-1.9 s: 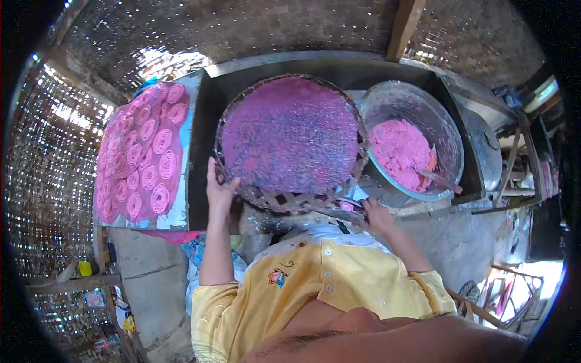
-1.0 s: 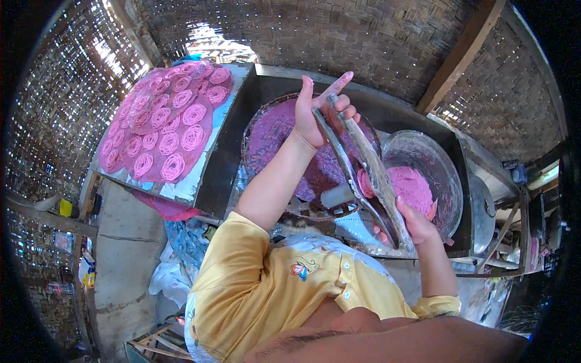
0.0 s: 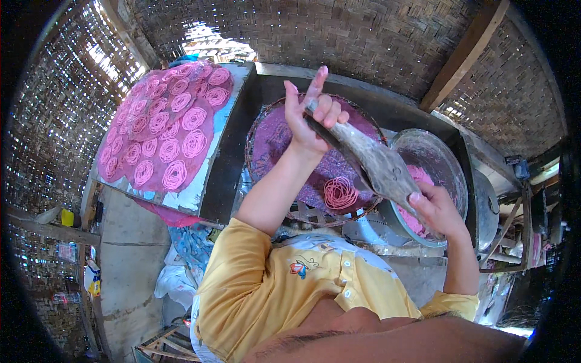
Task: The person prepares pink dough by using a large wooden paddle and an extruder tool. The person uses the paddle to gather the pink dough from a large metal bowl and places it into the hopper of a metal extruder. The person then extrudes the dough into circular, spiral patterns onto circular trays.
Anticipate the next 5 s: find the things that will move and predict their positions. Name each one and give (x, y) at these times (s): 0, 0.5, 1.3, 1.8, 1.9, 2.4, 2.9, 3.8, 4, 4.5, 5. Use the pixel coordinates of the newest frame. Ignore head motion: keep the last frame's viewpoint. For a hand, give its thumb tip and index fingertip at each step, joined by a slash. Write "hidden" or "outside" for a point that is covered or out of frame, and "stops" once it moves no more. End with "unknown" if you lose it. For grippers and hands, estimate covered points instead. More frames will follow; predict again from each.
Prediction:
wooden press half with metal barrel: (363, 172) (364, 183) (382, 171) (408, 154) (432, 164) (472, 190) (426, 177) (430, 188) (399, 156) (365, 167) (376, 179)
wooden press half with plunger: (381, 168) (380, 177) (395, 164) (423, 151) (447, 161) (485, 188) (437, 178) (491, 192) (461, 172) (417, 184) (412, 196)
wooden-handled dough spatula: (444, 228) (444, 228) (444, 228) (444, 228) (444, 228) (444, 228) (444, 228) (444, 228) (444, 228) (440, 227) (423, 231)
left hand: (283, 81)/(324, 66) (296, 92)/(341, 83) (347, 183)/(346, 173) (358, 137)/(360, 135) (373, 128)/(379, 127) (406, 209)/(416, 192) (422, 188)/(419, 180) (437, 192)/(439, 167) (428, 157)/(423, 129) (390, 177)/(384, 146) (393, 195)/(389, 160)
right hand: (409, 195)/(405, 192) (407, 209)/(406, 202) (414, 197)/(412, 192) (442, 195)/(430, 188) (458, 202)/(445, 194) (488, 227)/(472, 220) (450, 190)/(443, 180) (511, 202)/(513, 196) (461, 198)/(456, 191) (438, 227)/(438, 219) (423, 233)/(420, 225)

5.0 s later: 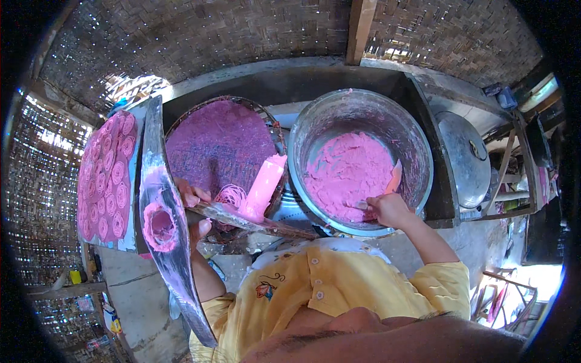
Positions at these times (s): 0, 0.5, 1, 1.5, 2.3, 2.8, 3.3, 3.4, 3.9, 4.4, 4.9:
wooden press half with metal barrel: (165, 225) (180, 238) (246, 190) (317, 171) (299, 149) (291, 149) (281, 140) (289, 153) (285, 157) (307, 164) (289, 157)
wooden press half with plunger: (251, 216) (253, 229) (277, 213) (287, 205) (287, 193) (280, 197) (299, 205) (278, 192) (273, 206) (284, 203) (302, 203)
wooden-handled dough spatula: (377, 209) (393, 209) (395, 193) (413, 158) (419, 172) (400, 186) (382, 176) (402, 184) (405, 218) (399, 199) (396, 146)
left hand: (213, 226)/(188, 193) (218, 235)/(196, 197) (253, 189)/(244, 158) (331, 167)/(323, 134) (302, 141)/(295, 129) (295, 140)/(292, 127) (289, 134)/(284, 119) (297, 143)/(289, 125) (290, 147)/(283, 136) (309, 156)/(299, 142) (297, 144)/(291, 126)
right hand: (376, 212)/(371, 203) (391, 216)/(387, 210) (418, 197)/(412, 190) (423, 145)/(415, 118) (431, 153)/(441, 136) (406, 153)/(417, 143) (398, 163)/(410, 150) (410, 159)/(423, 146) (411, 166)/(419, 157) (390, 165)/(392, 154) (400, 145)/(411, 130)

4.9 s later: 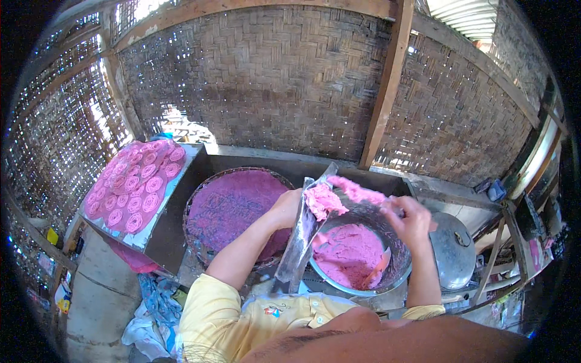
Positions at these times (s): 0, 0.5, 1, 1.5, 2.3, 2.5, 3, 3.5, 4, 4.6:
wooden press half with metal barrel: (305, 221) (310, 222) (323, 230) (311, 226) (344, 199) (328, 184) (324, 185) (282, 181) (217, 202) (220, 222)
wooden press half with plunger: (307, 257) (290, 248) (298, 255) (293, 256) (327, 227) (316, 217) (314, 223) (308, 223) (290, 239) (232, 204)
wooden-handled dough spatula: (377, 199) (371, 212) (382, 220) (380, 209) (386, 177) (365, 210) (363, 224) (379, 230) (352, 286) hidden
left hand: (313, 211)/(311, 200) (312, 213)/(310, 200) (322, 224)/(319, 208) (313, 215)/(308, 205) (345, 193)/(344, 172) (330, 179)/(326, 162) (327, 178)/(324, 168) (293, 172)/(293, 161) (247, 213)/(254, 173) (232, 248)/(234, 219)
right hand: (384, 214)/(392, 204) (389, 222)/(392, 216) (356, 228)/(354, 216) (393, 215)/(397, 207) (390, 210)/(392, 205) (375, 227)/(377, 224) (372, 229)/(380, 224) (382, 247)/(387, 242) (353, 241)/(290, 249) (246, 267)/(232, 220)

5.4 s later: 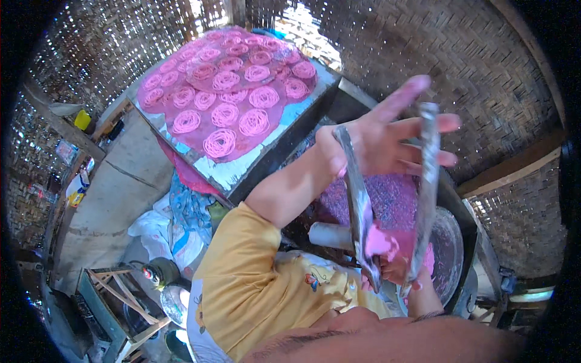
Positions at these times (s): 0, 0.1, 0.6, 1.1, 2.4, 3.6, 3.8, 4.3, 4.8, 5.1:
wooden press half with metal barrel: (360, 218) (366, 222) (355, 198) (353, 203) (373, 191) (339, 169) (329, 153) (326, 153) (326, 166) (336, 164)
wooden press half with plunger: (424, 204) (443, 204) (388, 186) (385, 192) (396, 199) (366, 156) (354, 149) (351, 150) (353, 173) (359, 169)
left hand: (355, 190)/(425, 94) (368, 201)/(444, 85) (327, 94)/(353, 100) (307, 93)/(341, 100) (351, 200)/(355, 195) (261, 85)/(305, 62) (241, 78)/(288, 48) (229, 76)/(280, 43) (340, 140)/(348, 151) (339, 161)/(344, 162)
right hand: (410, 268)/(377, 243) (415, 256)/(381, 237) (411, 240)/(382, 232) (413, 270)/(394, 247) (408, 265)/(404, 234) (395, 189)/(383, 199) (389, 189)/(379, 194) (386, 196)/(376, 189) (389, 214)/(382, 203) (386, 210)/(380, 198)

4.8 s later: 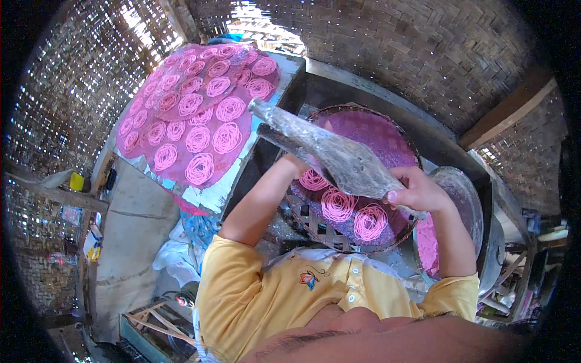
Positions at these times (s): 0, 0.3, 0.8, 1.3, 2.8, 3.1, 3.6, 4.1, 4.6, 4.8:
wooden press half with metal barrel: (313, 162) (323, 157) (382, 147) (415, 199) (412, 187) (413, 182) (436, 176) (334, 180) (245, 228) (251, 230)
wooden press half with plunger: (343, 162) (349, 156) (407, 146) (433, 189) (431, 196) (431, 193) (451, 184) (342, 172) (220, 222) (226, 222)
left hand: (325, 128)/(338, 137) (330, 149)/(336, 148) (326, 136)/(310, 113) (376, 81)/(411, 85) (412, 136)/(432, 148) (413, 176)/(412, 184) (396, 192)/(400, 174) (359, 176)/(354, 158) (225, 208)/(249, 188) (226, 203)/(250, 195)
right hand: (389, 199)/(382, 186) (386, 195)/(379, 181) (433, 197)/(411, 190) (448, 213)/(431, 223) (449, 232)/(444, 231) (449, 228)/(445, 227) (460, 219)/(453, 220) (419, 208)/(413, 198) (415, 204)/(410, 199) (413, 202)/(408, 195)

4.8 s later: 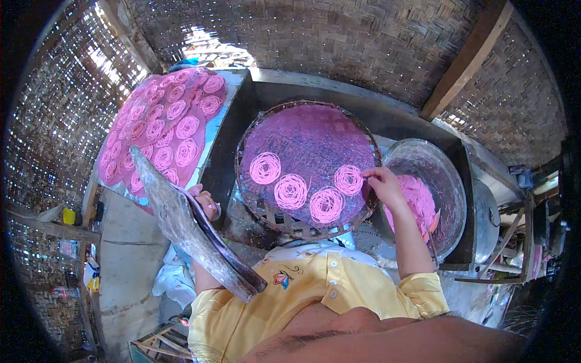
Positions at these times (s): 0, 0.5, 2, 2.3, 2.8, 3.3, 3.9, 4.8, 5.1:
wooden press half with metal barrel: (207, 227) (210, 224) (215, 222) (216, 221) (216, 220) (216, 222) (218, 221) (218, 224) (272, 172)
wooden press half with plunger: (184, 222) (187, 220) (195, 220) (195, 219) (196, 218) (195, 220) (197, 219) (199, 220) (292, 160)
left hand: (182, 206)/(201, 196) (192, 205)/(203, 188) (189, 211)/(212, 181) (189, 205)/(212, 183) (191, 199)/(214, 192) (193, 195)/(215, 202) (198, 196)/(216, 207) (211, 209)/(221, 202) (286, 174)/(277, 170)
right hand: (373, 179)/(367, 174) (349, 196)/(344, 189) (346, 189)/(342, 185) (343, 187)/(338, 184) (351, 191)/(347, 189) (358, 200)/(352, 196) (358, 200)/(351, 195) (411, 201)/(411, 194) (393, 202)/(392, 187)

